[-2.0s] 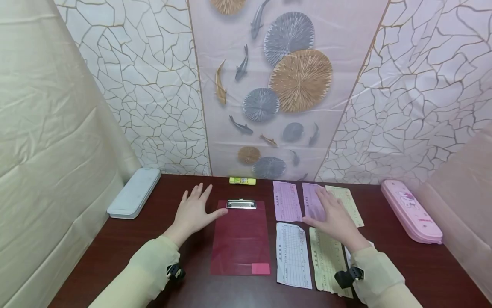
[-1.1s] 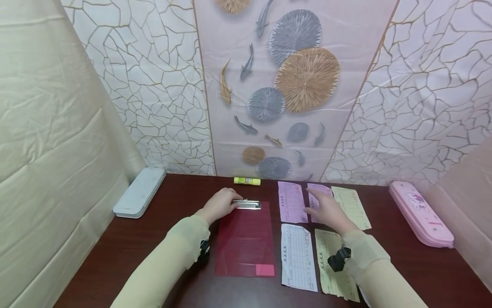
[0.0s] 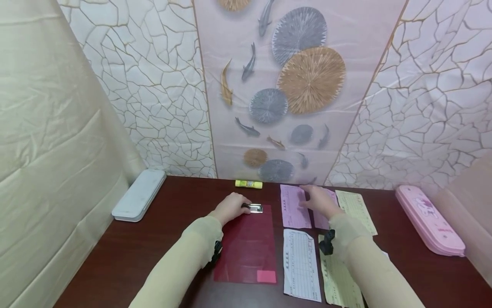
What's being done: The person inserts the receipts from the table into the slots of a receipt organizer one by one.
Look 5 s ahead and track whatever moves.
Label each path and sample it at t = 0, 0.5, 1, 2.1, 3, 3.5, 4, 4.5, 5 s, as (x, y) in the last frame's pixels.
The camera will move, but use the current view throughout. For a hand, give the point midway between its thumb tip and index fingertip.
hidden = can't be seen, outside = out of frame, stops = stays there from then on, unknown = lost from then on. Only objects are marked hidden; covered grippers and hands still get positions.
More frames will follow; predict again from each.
pink receipt: (294, 207) (294, 207) (294, 207) (293, 202) (285, 216) (272, 228) (257, 229) (250, 226) (248, 224)
right hand: (303, 195) (297, 196) (300, 192) (314, 197) (308, 217) (293, 227) (278, 227) (269, 222) (268, 219)

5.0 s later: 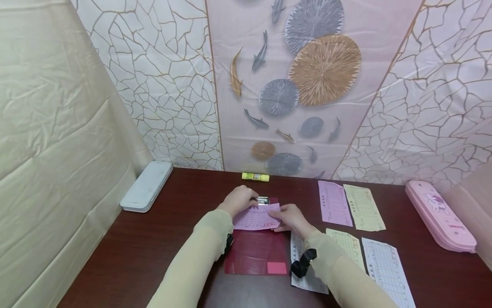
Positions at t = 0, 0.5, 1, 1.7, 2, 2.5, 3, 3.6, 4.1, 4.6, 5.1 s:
right hand: (275, 213) (274, 212) (275, 211) (277, 208) (276, 208) (281, 209) (291, 207) (315, 200) (333, 189) (336, 186) (335, 184)

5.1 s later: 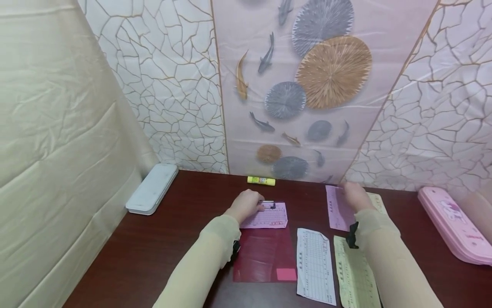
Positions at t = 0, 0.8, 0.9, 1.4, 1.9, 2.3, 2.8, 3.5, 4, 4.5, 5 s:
pink receipt: (338, 209) (336, 210) (335, 210) (335, 211) (331, 207) (330, 207) (328, 207) (316, 210) (304, 221) (293, 231) (277, 233)
right hand: (343, 189) (340, 185) (341, 186) (344, 186) (349, 193) (351, 196) (350, 197) (338, 201) (325, 212) (314, 221) (301, 223)

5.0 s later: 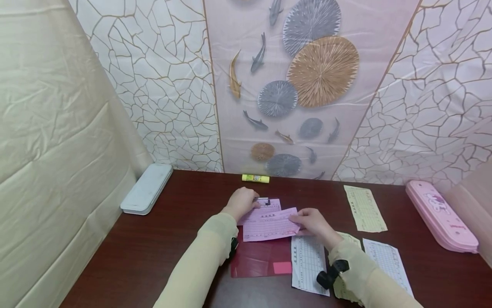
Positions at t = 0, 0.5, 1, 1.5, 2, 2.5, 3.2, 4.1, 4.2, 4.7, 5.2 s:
pink receipt: (271, 225) (262, 222) (259, 220) (259, 219) (258, 218) (259, 215) stops
right hand: (295, 218) (285, 216) (282, 213) (275, 216) (275, 215) (274, 215) (275, 213) (280, 215) (282, 213) (297, 208) (320, 205)

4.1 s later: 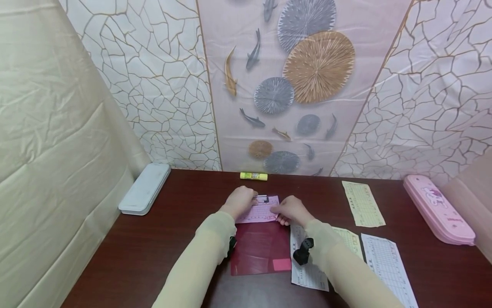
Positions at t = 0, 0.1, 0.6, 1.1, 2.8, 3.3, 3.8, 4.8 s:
yellow receipt: (363, 204) (363, 204) (363, 204) (363, 204) (355, 204) (350, 203) (344, 202) (341, 201)
right hand: (278, 213) (280, 211) (295, 205) (318, 201) (364, 191) unknown

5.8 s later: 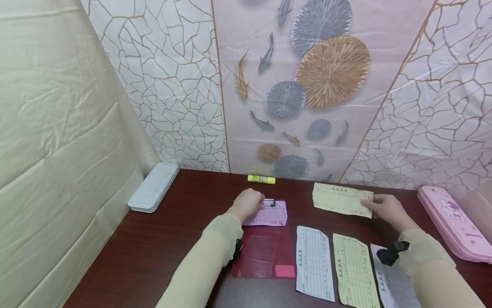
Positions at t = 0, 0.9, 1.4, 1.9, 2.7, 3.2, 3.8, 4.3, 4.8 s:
yellow receipt: (343, 199) (320, 208) (303, 219) (289, 224) (270, 221) (268, 222) (266, 220) stops
right hand: (364, 202) (342, 212) (325, 219) (309, 220) (292, 219) (288, 219) (282, 217) (282, 217) (284, 213)

